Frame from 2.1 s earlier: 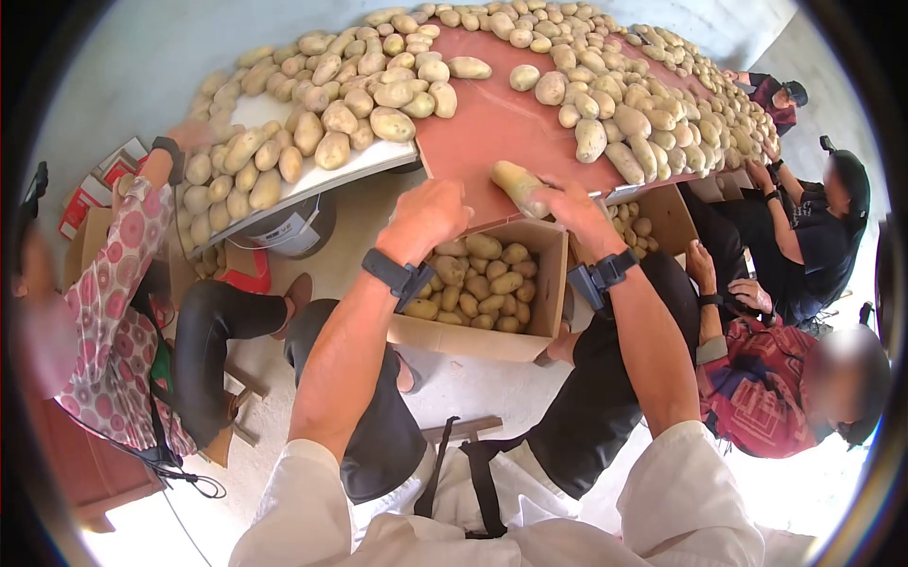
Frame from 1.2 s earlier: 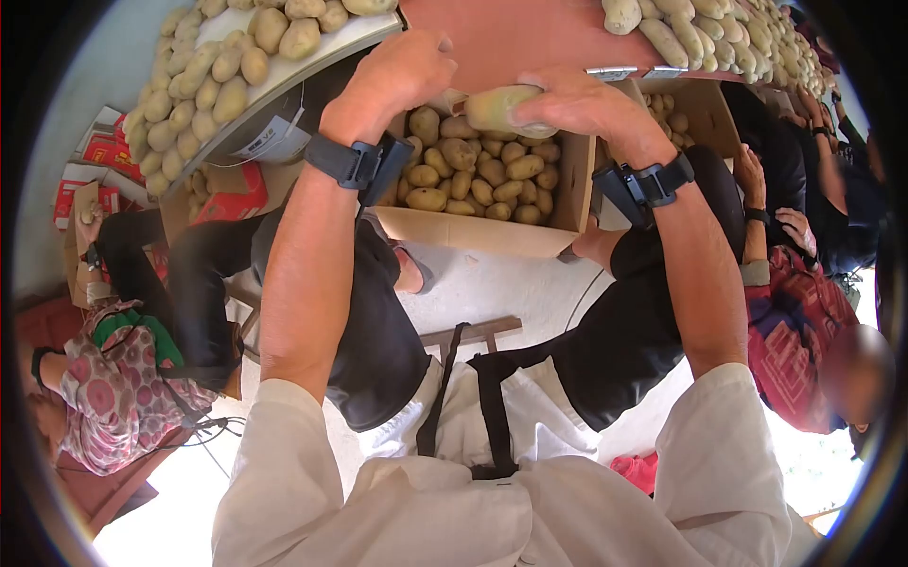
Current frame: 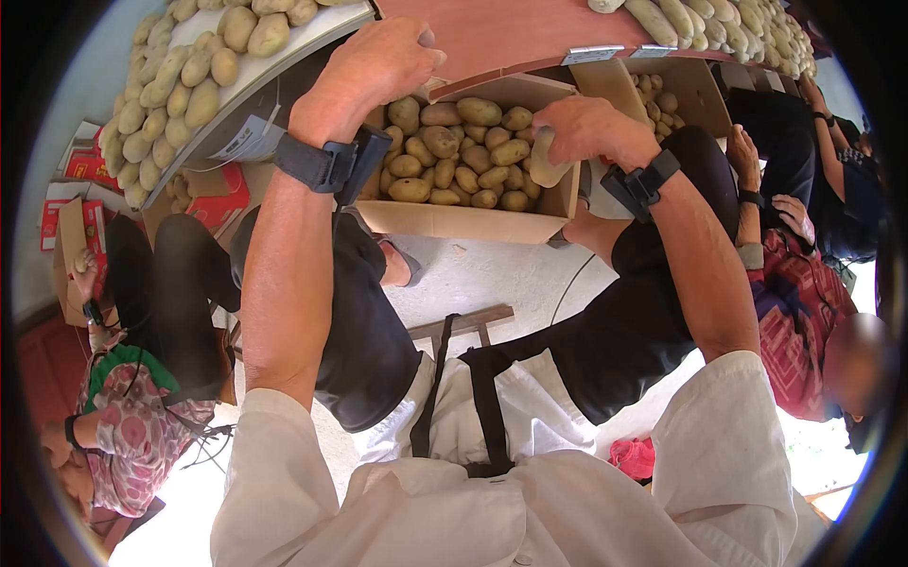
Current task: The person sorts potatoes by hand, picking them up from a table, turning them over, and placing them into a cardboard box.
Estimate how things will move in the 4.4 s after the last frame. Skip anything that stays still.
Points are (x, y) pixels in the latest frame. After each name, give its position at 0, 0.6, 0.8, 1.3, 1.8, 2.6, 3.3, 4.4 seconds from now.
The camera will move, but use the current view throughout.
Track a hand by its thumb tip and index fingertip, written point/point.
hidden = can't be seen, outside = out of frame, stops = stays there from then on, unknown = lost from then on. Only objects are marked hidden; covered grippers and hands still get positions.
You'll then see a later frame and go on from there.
large oblong yellow potato: (548, 159) (515, 180) (513, 188) stops
oval tan potato: outside outside outside outside outside outside outside (520, 11)
left hand: (430, 56)/(420, 52) (436, 58)/(417, 53) (434, 58)/(417, 49) (459, 59)/(443, 46) (468, 60)/(453, 45) (445, 29)/(436, 20) (459, 3)/outside (480, 19)/outside
right hand: (559, 158)/(541, 133) (537, 137)/(560, 141) (540, 134)/(556, 137) (530, 68)/(529, 61) outside outside outside (522, 34)/(524, 1)

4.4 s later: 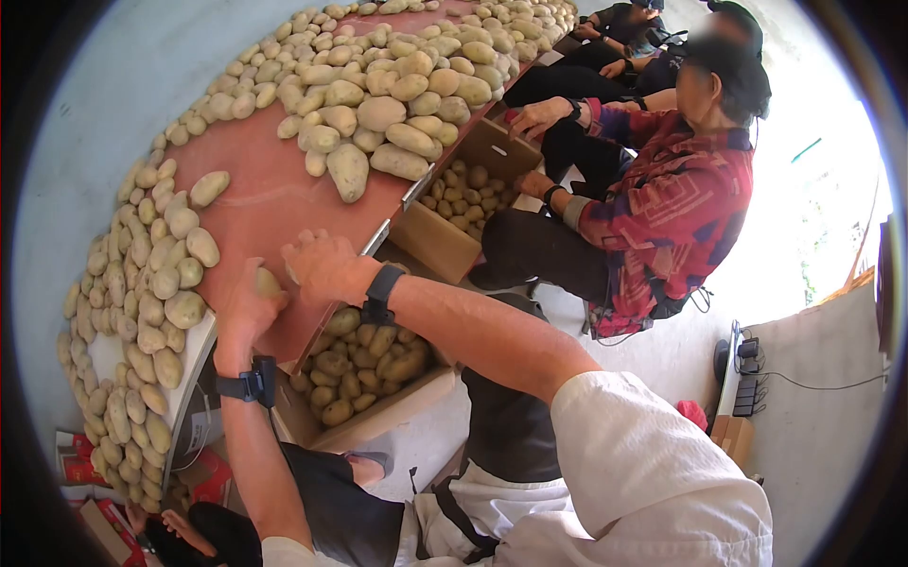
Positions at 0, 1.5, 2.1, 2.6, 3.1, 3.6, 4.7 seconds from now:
oval tan potato: (298, 266) (296, 268) (251, 301) (245, 311) (240, 285) (241, 286) (285, 323)
left hand: (279, 295)/(260, 260) (305, 340)/(297, 321) (233, 298)/(250, 280) (213, 298)/(235, 276) (212, 291)/(223, 273) (229, 288)/(228, 268) (265, 300)/(277, 282)
right hand: (310, 287)/(296, 254) (314, 282)/(296, 255) (238, 278)/(254, 285) (230, 275)/(252, 279) (236, 291)/(237, 259) (243, 273)/(247, 272) (247, 239)/(239, 236)

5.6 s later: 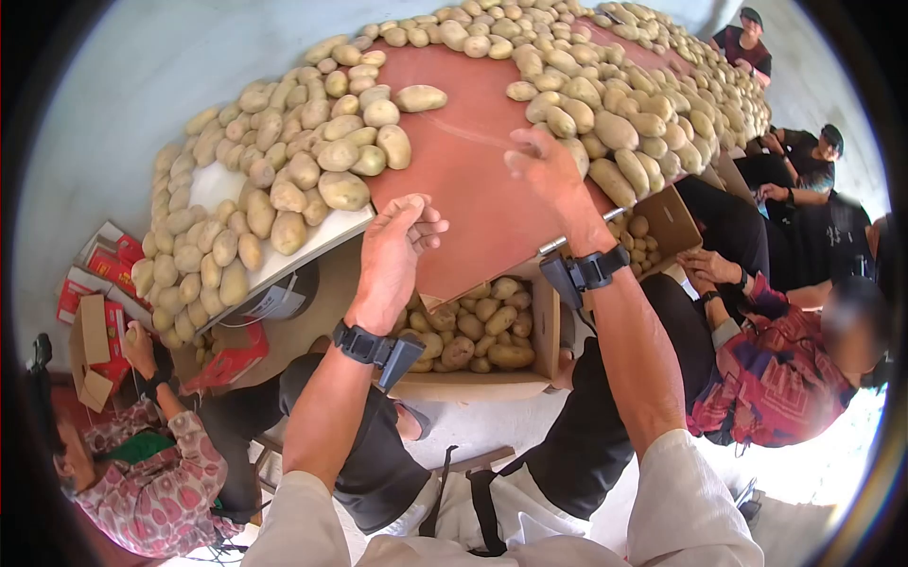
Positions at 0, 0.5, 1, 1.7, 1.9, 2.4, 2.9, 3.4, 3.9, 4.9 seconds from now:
smooth oblong potato: (394, 146) (389, 143) (421, 167) (446, 228) (454, 236) (459, 255) hidden hidden hidden hidden
left hand: (415, 200)/(427, 202) (382, 193)/(396, 189) (352, 200)/(362, 192) (452, 239)/(440, 207) (462, 248)/(454, 217) (466, 255)/(463, 235) (457, 281)/(450, 254) (469, 321)/(464, 289) (475, 302)/(468, 279) (393, 246)/(384, 226)
right hand: (508, 153)/(513, 138) (395, 164)/(383, 129) (426, 182)/(417, 157) (459, 215)/(461, 219) (473, 211)/(472, 211) (469, 222)/(467, 223) (428, 234)/(425, 227) (435, 280)/(433, 275) (430, 287)/(431, 279) (549, 190)/(535, 175)

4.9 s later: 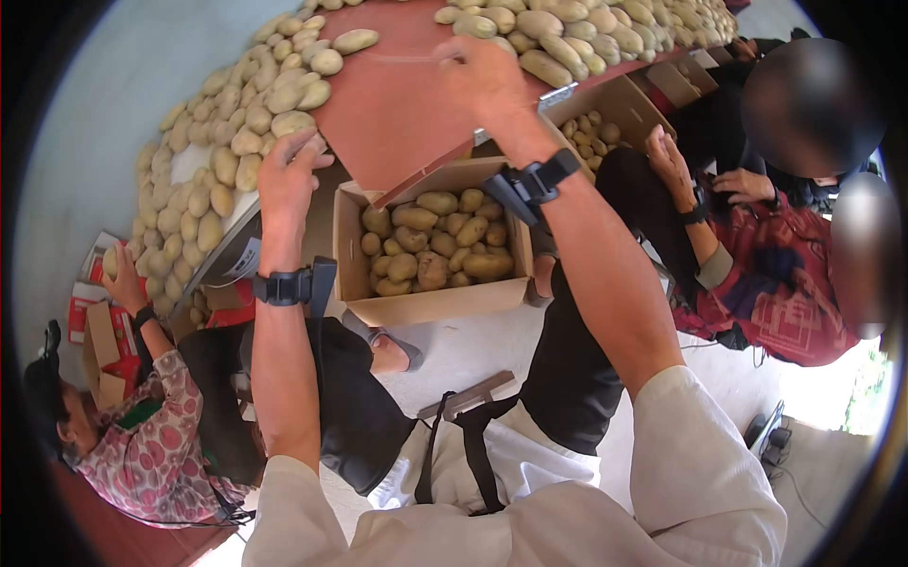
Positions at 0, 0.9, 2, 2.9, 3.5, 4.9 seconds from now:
greenish oval potato: (314, 94) (305, 97) (367, 127) (393, 156) (446, 125) hidden
left hand: (317, 144)/(313, 133) (254, 156)/(264, 144) (262, 168)/(274, 156) (404, 151)/(385, 136) (381, 177)/(365, 151) (337, 212)/(325, 199)
right hand: (447, 63)/(438, 57) (299, 106)/(281, 78) (364, 141)/(353, 111) (420, 169)/(414, 155) (426, 102)/(425, 108) (429, 177)/(422, 172)

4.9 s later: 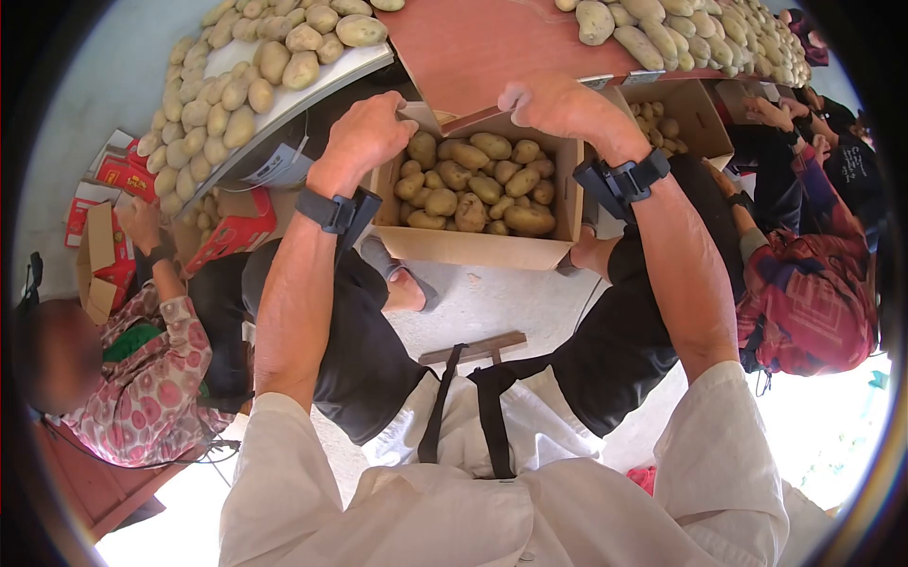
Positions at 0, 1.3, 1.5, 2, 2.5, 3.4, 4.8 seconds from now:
left hand: (409, 124)/(394, 109) (375, 149)/(367, 141) (362, 175)/(354, 169) (317, 178)/(311, 166) (328, 174)/(321, 165) (329, 178)/(321, 170) (327, 181)/(321, 173)
right hand: (522, 112)/(512, 106) (526, 144)/(521, 136) (543, 152)/(533, 145) (510, 152)/(505, 139) (520, 160)/(510, 146) (518, 167)/(507, 153) (512, 166)/(503, 155)

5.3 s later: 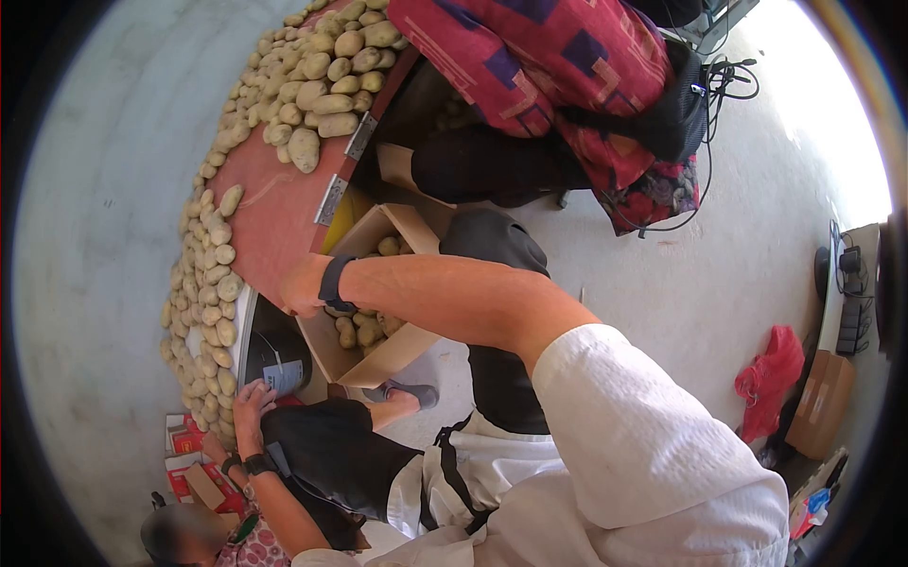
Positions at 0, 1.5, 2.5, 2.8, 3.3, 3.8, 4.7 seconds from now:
right hand: (307, 309)/(305, 305) (321, 308)/(317, 307) (327, 317)/(327, 314) stops

